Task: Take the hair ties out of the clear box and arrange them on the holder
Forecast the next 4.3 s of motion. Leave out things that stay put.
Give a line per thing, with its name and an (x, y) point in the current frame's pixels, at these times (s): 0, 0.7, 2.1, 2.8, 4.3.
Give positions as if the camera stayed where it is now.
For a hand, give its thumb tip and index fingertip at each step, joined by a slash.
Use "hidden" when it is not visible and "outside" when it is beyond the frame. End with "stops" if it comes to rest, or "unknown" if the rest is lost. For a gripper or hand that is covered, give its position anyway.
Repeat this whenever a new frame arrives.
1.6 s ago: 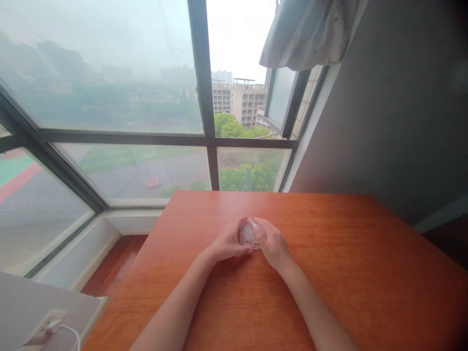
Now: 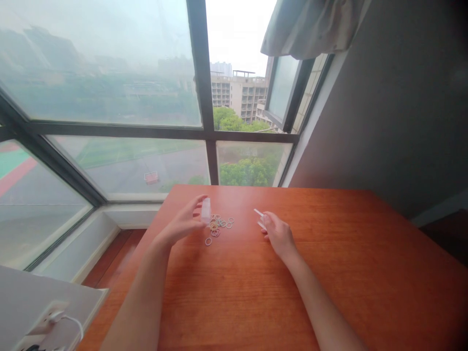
clear plastic box base: (205, 211) (206, 203) (222, 205) (227, 214) (224, 214)
clear plastic box lid: (261, 218) (254, 226) (251, 215) (244, 220) (245, 220)
bunch of pastel hair ties: (218, 228) (218, 228) (228, 234) (222, 236) (222, 236)
left hand: (207, 223)/(209, 197) (211, 208)/(203, 192) (225, 218)/(226, 206) (223, 223)/(226, 222) (266, 257)/(265, 259)
right hand: (265, 217)/(262, 215) (266, 219)/(263, 232) (262, 229)/(256, 221) (255, 232)/(249, 229) (262, 231)/(259, 233)

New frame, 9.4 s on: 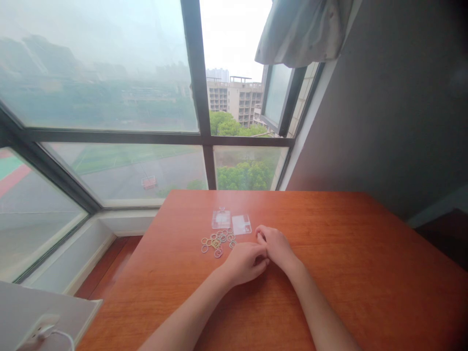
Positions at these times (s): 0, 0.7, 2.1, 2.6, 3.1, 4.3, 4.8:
clear plastic box base: (221, 219) (221, 219) (221, 219) (224, 221) (242, 226) (238, 230) (238, 230)
clear plastic box lid: (241, 224) (241, 224) (241, 224) (241, 225) (258, 228) stops
bunch of pastel hair ties: (218, 242) (218, 242) (227, 244) (225, 244) (247, 252) (241, 254) (241, 255)
left hand: (263, 262)/(263, 264) (264, 263)/(262, 265) (229, 220)/(231, 222) (221, 220)/(224, 217) (244, 233)/(244, 222) (226, 224)/(225, 228) (233, 260)/(236, 256)
right hand: (259, 235)/(256, 238) (260, 234)/(257, 238) (256, 234)/(253, 229) (251, 236)/(249, 233) (266, 232)/(267, 232) (265, 231)/(261, 228) (250, 255)/(247, 254)

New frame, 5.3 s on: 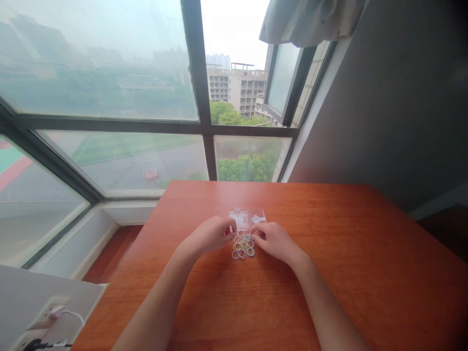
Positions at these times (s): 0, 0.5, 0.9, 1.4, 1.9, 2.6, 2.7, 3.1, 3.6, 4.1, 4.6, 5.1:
small pale hair tie: hidden (248, 235) (248, 234) (246, 224) (247, 224) hidden hidden hidden hidden hidden hidden hidden
small pale hair tie: hidden hidden hidden hidden hidden hidden hidden hidden hidden (248, 249) (252, 224) (252, 222)
left hand: (231, 234)/(233, 237) (232, 229)/(235, 230) (232, 228)/(235, 229) (245, 227)/(248, 228) (244, 228)/(245, 231) (228, 213)/(229, 213) (227, 212)/(229, 211) (227, 211)/(228, 211) (229, 213)/(231, 212) (229, 214)/(232, 213) (230, 214)/(232, 213) (244, 221)/(247, 220)
right hand: (255, 236)/(251, 237) (252, 240)/(248, 240) (251, 236)/(250, 238) (249, 227)/(247, 228) (251, 225)/(249, 226) (253, 226)/(251, 226) (253, 226)/(251, 226) (253, 227)/(251, 230) (254, 241)/(251, 243) (253, 250)/(249, 253) (254, 228)/(253, 227) (253, 225)/(253, 225)

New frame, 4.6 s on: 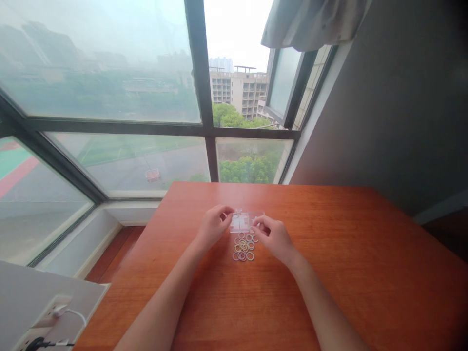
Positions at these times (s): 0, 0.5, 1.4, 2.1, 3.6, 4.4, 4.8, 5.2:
left hand: (231, 215)/(234, 214) (246, 223)/(248, 222) (248, 228)/(250, 230) (230, 214)/(231, 213) (234, 215)/(236, 216) (249, 227)/(250, 229) (246, 225)/(247, 227) (231, 214)/(231, 216)

